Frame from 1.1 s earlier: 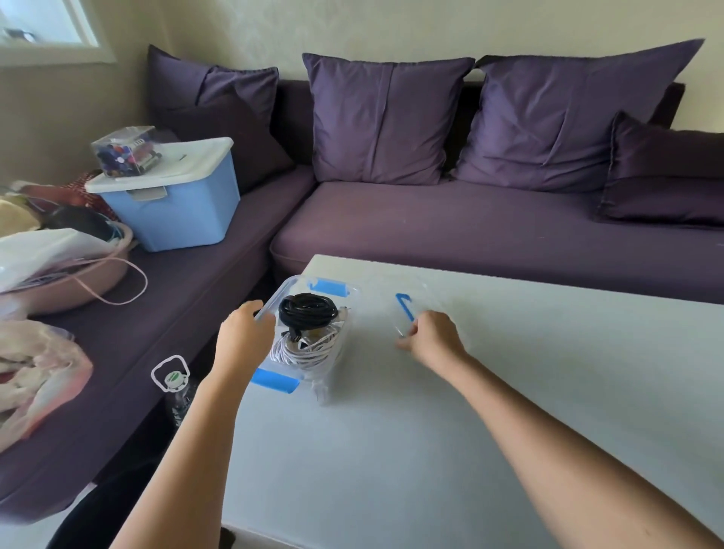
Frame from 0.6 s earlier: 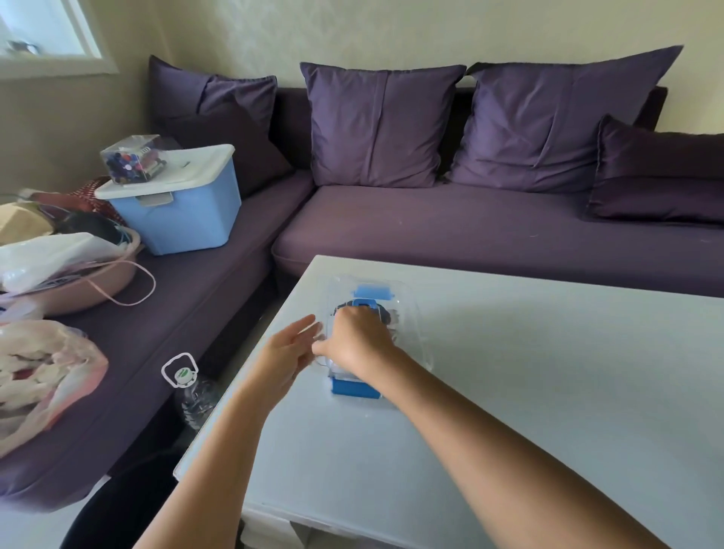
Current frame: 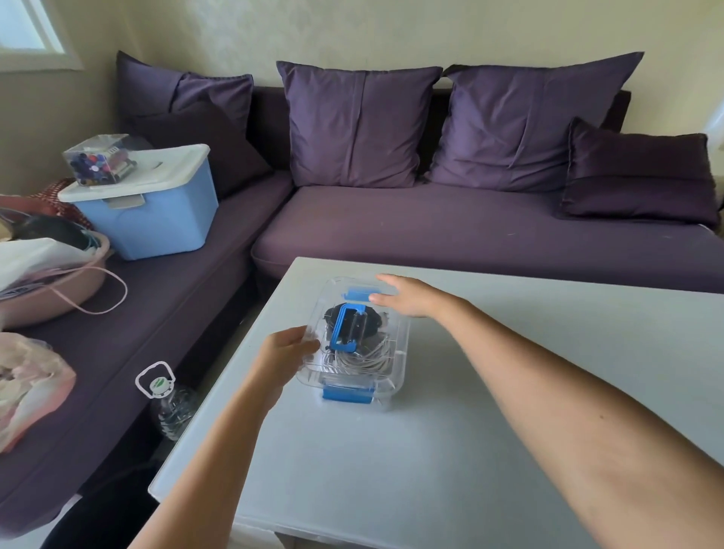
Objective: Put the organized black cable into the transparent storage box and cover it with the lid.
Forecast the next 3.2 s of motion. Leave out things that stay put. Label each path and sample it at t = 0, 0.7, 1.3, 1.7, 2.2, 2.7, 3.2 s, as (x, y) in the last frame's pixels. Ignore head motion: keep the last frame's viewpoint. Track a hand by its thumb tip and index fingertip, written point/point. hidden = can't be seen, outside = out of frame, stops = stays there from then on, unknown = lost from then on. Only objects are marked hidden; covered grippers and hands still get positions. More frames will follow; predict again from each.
transparent storage box with cables: (356, 357) (354, 375) (351, 377) (351, 382) (352, 379) (308, 339) (305, 325)
transparent lid with blue handle: (356, 335) (348, 353) (346, 355) (344, 354) (346, 354) (301, 316) (295, 306)
left hand: (319, 342)/(319, 340) (311, 335)/(308, 339) (318, 372)/(302, 372) (303, 385)/(286, 331) (380, 413)/(365, 374) (327, 362)/(319, 330) (322, 354)/(312, 321)
right hand: (368, 298)/(378, 277) (360, 313)/(388, 302) (359, 315)/(391, 320) (363, 317)/(387, 325) (365, 313)/(371, 297) (433, 368)/(433, 346) (435, 371)/(431, 347)

